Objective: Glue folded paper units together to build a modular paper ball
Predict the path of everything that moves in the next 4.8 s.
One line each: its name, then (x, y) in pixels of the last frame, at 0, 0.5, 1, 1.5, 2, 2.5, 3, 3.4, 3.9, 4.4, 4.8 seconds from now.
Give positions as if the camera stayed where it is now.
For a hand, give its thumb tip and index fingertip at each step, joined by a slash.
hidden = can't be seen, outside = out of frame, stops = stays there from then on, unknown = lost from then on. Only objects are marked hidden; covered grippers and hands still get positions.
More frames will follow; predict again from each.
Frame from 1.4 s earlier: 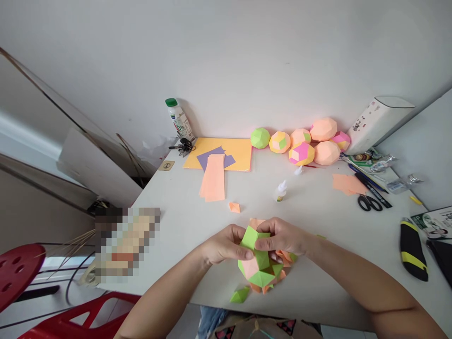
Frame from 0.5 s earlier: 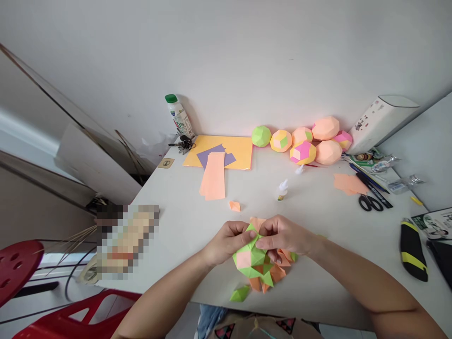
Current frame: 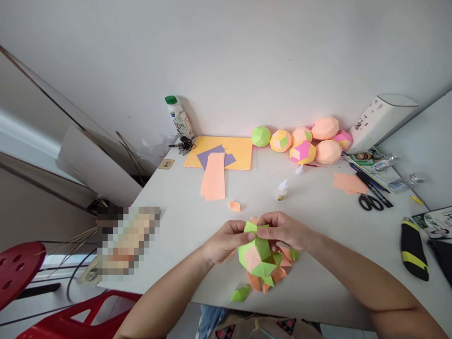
unfinished green and peach paper ball: (256, 250) (257, 248) (257, 251) (259, 248) (259, 243) (253, 218) (264, 226) (269, 228) (274, 250) (269, 254) (264, 252)
left hand: (255, 234)/(260, 238) (253, 249)/(263, 241) (256, 252)/(265, 245) (256, 252)/(264, 244) (255, 241)/(263, 235) (237, 206)/(253, 207) (249, 214)/(262, 217) (254, 219)/(259, 226) (261, 242)/(269, 229) (263, 250)/(261, 253) (261, 241)/(256, 250)
right hand: (256, 234)/(261, 237) (259, 241)/(262, 238) (257, 247)/(260, 242) (258, 250)/(257, 227) (260, 246)/(249, 213) (266, 204)/(261, 205) (263, 206)/(265, 215) (269, 201)/(284, 217) (259, 226)/(280, 235) (257, 222)/(271, 233) (288, 190)/(288, 197)

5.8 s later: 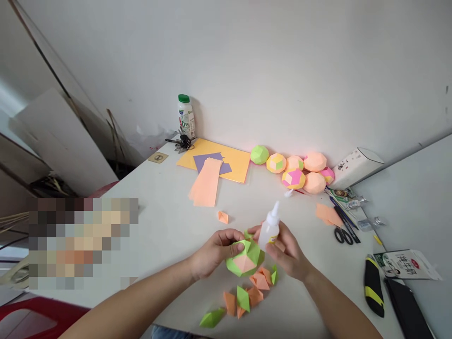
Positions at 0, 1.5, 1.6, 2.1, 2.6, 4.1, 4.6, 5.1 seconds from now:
unfinished green and peach paper ball: (245, 256) (241, 260) (241, 261) (243, 263) stops
small glue bottle with yellow label: (269, 229) (278, 244) (279, 246) (285, 244) (291, 247) (302, 252) (302, 247) (301, 244)
right hand: (269, 244)/(262, 232) (272, 260)/(276, 237) (271, 262)/(277, 239) (275, 252)/(286, 234) (277, 256)/(286, 238) (277, 264)/(282, 244) (279, 259)/(284, 242) (279, 254)/(286, 241)

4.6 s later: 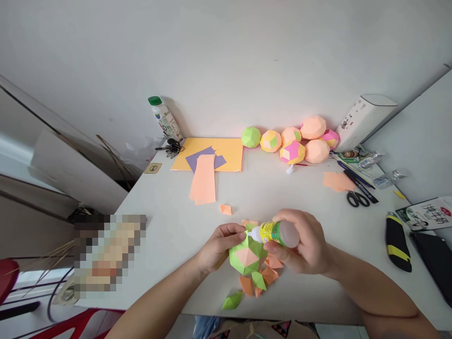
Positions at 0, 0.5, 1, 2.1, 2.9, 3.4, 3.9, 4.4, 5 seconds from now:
unfinished green and peach paper ball: (247, 251) (247, 252) (248, 254) (245, 260) (246, 269) (247, 262) (246, 255) stops
small glue bottle with yellow label: (275, 233) (276, 229) (277, 231) (268, 202) stops
left hand: (246, 235)/(248, 234) (246, 235)/(247, 234) (246, 238)/(248, 236) (235, 250)/(235, 251) (241, 260)/(242, 266) (242, 258)/(243, 263) (242, 252)/(240, 257) (241, 249)/(238, 252) (243, 250)/(239, 253)
right hand: (270, 244)/(274, 225) (270, 238)/(277, 224) (271, 237)/(278, 223) (271, 207)/(277, 212) (253, 275)/(249, 259) (255, 266)/(253, 263) (257, 257)/(254, 255) (257, 255)/(256, 255) (258, 254)/(257, 256)

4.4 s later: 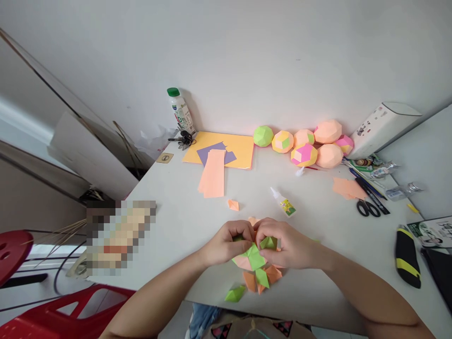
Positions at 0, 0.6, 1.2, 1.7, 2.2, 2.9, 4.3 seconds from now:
right hand: (265, 253)/(264, 252) (266, 252)/(266, 254) (266, 253)/(266, 255) (268, 252)/(266, 255) (268, 253)/(266, 255) (268, 252)/(266, 255) (261, 238)/(252, 226)

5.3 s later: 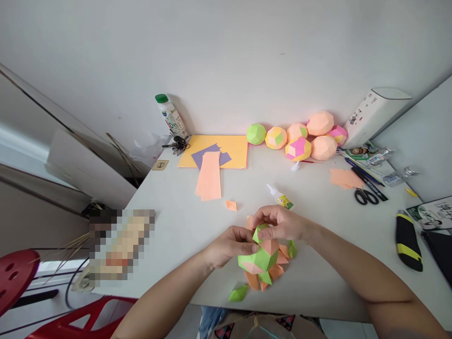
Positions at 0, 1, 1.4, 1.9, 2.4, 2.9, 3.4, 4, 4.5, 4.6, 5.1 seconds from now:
unfinished green and peach paper ball: (258, 252) (262, 256) (262, 258) (255, 208) (242, 210) (240, 215) (244, 217) (240, 214) (238, 214) (236, 211) (241, 216)
small glue bottle with yellow label: (282, 199) (282, 199) (282, 199) (282, 199) (282, 199) (282, 199) (282, 199) (282, 199) (280, 197) (280, 197) (299, 202)
left hand: (259, 250)/(255, 251) (261, 271)/(264, 266) (261, 265)/(260, 262) (234, 206)/(255, 206) (231, 218)/(254, 206) (221, 223)/(249, 200) (224, 213)/(255, 207) (226, 208)/(247, 206) (225, 204)/(246, 201) (222, 201)/(244, 200) (229, 205)/(249, 204)
right hand: (258, 238)/(254, 229) (257, 245)/(252, 237) (258, 248)/(253, 240) (266, 220)/(267, 220) (255, 231)/(253, 229) (255, 231)/(252, 237) (256, 230)/(253, 239) (262, 229)/(257, 232) (279, 208)/(282, 199) (282, 204)/(282, 200) (303, 209)/(297, 189)

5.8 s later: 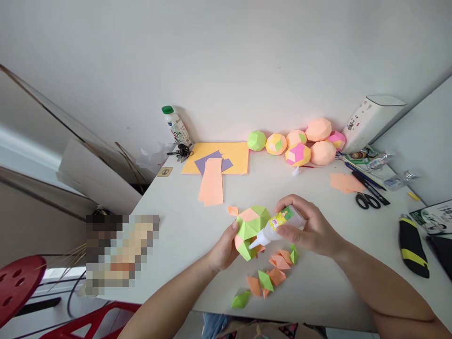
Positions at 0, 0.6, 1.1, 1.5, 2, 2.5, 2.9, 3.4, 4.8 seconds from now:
small glue bottle with yellow label: (280, 225) (280, 227) (281, 228) (282, 232) (282, 230) (281, 233) (280, 231) (280, 232) (282, 240)
left hand: (238, 219)/(263, 227) (240, 231)/(265, 231) (243, 233)/(264, 231) (242, 228)/(264, 232) (242, 228)/(264, 235) (239, 226)/(266, 231) (240, 225)/(265, 235) stops
right hand: (276, 229)/(278, 216) (277, 235)/(279, 218) (276, 236)/(278, 221) (276, 239)/(278, 225) (277, 239)/(279, 225) (277, 248)/(278, 229) (277, 240)/(278, 224) (276, 241)/(278, 226) (275, 253)/(276, 235)

